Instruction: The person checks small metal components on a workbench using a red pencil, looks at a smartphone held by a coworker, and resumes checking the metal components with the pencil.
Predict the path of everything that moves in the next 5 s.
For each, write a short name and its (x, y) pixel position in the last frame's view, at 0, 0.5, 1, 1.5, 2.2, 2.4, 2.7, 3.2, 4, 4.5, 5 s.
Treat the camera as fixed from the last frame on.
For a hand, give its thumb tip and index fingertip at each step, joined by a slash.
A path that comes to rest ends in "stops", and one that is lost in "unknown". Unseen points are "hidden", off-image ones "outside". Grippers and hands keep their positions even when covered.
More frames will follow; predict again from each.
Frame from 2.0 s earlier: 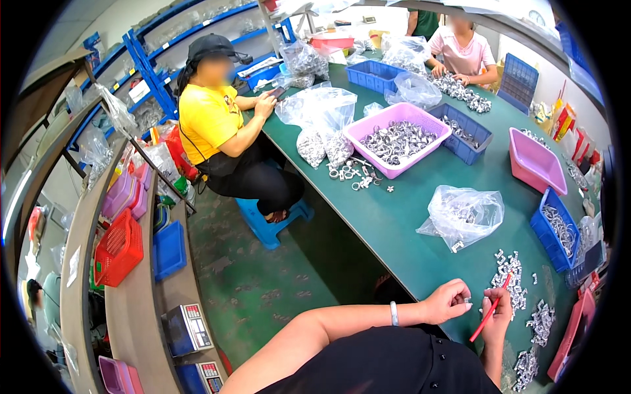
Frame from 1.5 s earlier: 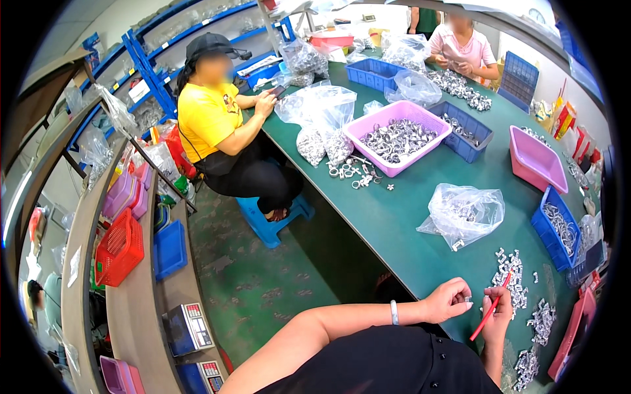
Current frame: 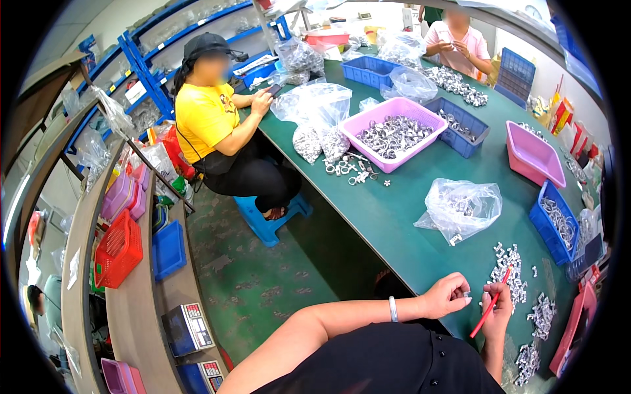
red pencil: (491, 304) (492, 306) (492, 307) (492, 309) (510, 292) (470, 233) (410, 169) (383, 137) (282, 77) (241, 137) (235, 155)
small metal bracket: (466, 295) (467, 294) hidden hidden (464, 290) (425, 282) (244, 269) hidden hidden hidden hidden
right hand: (486, 297)/(490, 290) (487, 297)/(491, 291) (488, 298)/(492, 291) (489, 300)/(492, 293) (500, 280)/(507, 275) (460, 227)/(466, 217) (399, 168)/(407, 152) (382, 132)/(392, 119) (285, 81)/(284, 68) (246, 141)/(246, 131) (237, 158)/(239, 150)

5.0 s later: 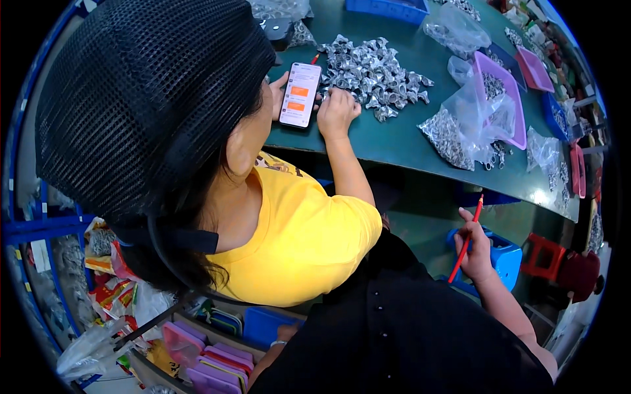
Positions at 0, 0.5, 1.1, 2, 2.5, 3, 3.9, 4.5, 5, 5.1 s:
red pencil: (467, 239) (468, 240) (470, 242) (477, 247) (495, 267) (518, 252) (534, 273) (528, 278) (524, 281) (523, 281)
left hand: (301, 322)/(294, 329) (301, 318)/(292, 324) (299, 317)/(293, 323) (295, 312)/(290, 308) (292, 302)/(287, 303) (308, 315)/(305, 327) (324, 313)/(315, 315) (314, 320)/(313, 316) stops
right hand: (459, 238)/(464, 232) (460, 237)/(466, 230) (462, 239)/(469, 232) (471, 241)/(477, 237) (489, 259)/(496, 256) (512, 246)/(519, 241) (533, 263)/(538, 258) (525, 269)/(530, 264) (521, 274)/(526, 267) (521, 274)/(526, 268)

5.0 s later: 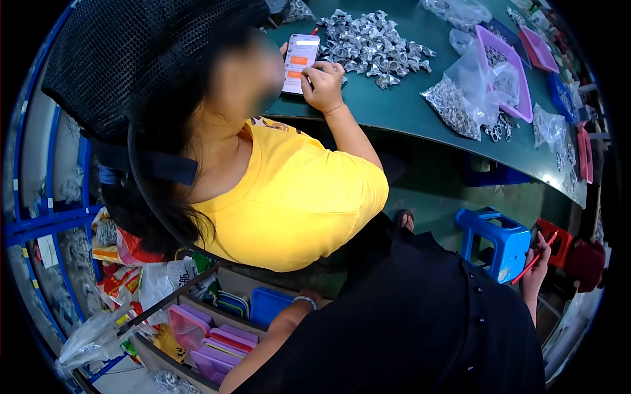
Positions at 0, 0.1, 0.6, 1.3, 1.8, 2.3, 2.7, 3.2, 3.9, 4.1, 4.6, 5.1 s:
red pencil: (535, 258) (535, 259) (533, 259) (529, 267) (528, 271) (528, 273) (527, 278) (526, 272) (556, 255) (557, 255) (568, 261) (587, 219)
left hand: (321, 296)/(320, 292) (321, 296)/(319, 291) (322, 291)/(319, 281) (321, 295)/(315, 292) (320, 296)/(314, 295) (320, 299)/(317, 296) (320, 300)/(314, 296) (324, 300)/(318, 295) (375, 207)/(365, 204) (393, 56)/(386, 45) (345, 48)/(337, 43) (392, 119)/(383, 116)
right hand: (533, 250)/(538, 244) (532, 251)/(537, 244) (530, 252)/(534, 247) (527, 259)/(532, 254) (526, 263)/(531, 257) (524, 267)/(530, 260) (524, 272)/(530, 266) (524, 266)/(530, 259) (555, 249)/(562, 243) (557, 248)/(561, 249) (569, 254)/(572, 256) (587, 211)/(591, 207)

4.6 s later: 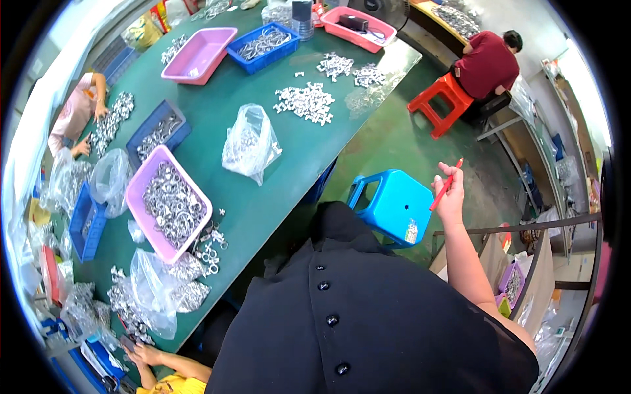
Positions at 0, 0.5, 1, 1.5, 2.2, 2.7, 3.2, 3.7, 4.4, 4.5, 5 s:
red pencil: (447, 184) (415, 108) (359, 43) (322, 53) (323, 58) (332, 59) (354, 73) (382, 98) (355, 109) (354, 112) (353, 106)
small metal bracket: hidden hidden hidden hidden hidden hidden hidden (333, 182) (327, 152) (328, 146) (334, 123)
blue plastic stool: (392, 208) (392, 208) (392, 208) (374, 232) (366, 234) (358, 236) (374, 247) hidden hidden hidden hidden
left hand: (134, 345)/(131, 348) (185, 328)/(182, 331) (370, 262)/(376, 270) (369, 242)/(376, 241) (365, 231)/(373, 230) (353, 240)/(361, 233) (305, 249)/(306, 250) (335, 185)/(330, 183) (332, 152)/(324, 151) (333, 147)/(325, 145) (337, 125)/(323, 123)
right hand: (438, 178)/(446, 171) (404, 102)/(404, 88) (351, 44)/(350, 40) (312, 56)/(310, 52) (313, 63)/(309, 59) (323, 64)/(319, 59) (344, 74)/(345, 70) (370, 98)/(375, 93) (346, 115)/(347, 108) (344, 118)/(344, 110) (342, 116)/(342, 106)

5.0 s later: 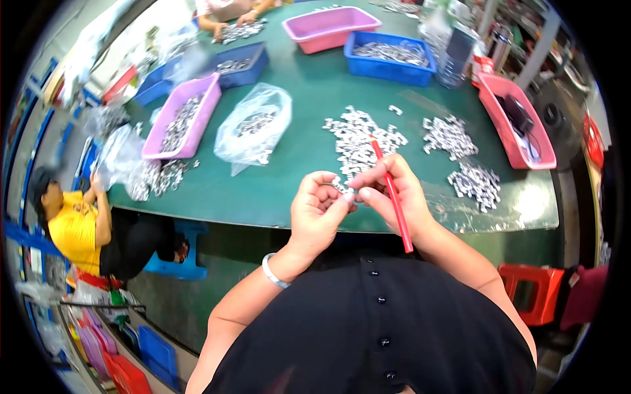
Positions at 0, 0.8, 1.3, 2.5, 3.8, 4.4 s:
red pencil: (392, 195) (426, 189) (421, 191) (420, 191) (402, 201) (412, 204)
small metal bracket: (344, 189) (380, 189) (378, 189) (372, 186) (368, 193) (376, 196)
left hand: (348, 196)/(335, 176) (366, 188)/(372, 183) (364, 188)/(370, 183) (358, 186)/(365, 193) (357, 188)/(368, 191) (365, 202)/(366, 192)
right hand: (363, 191)/(376, 179) (396, 185)/(407, 172) (392, 190)/(403, 174) (390, 188)/(401, 173) (377, 202)/(388, 188) (386, 200)/(399, 187)

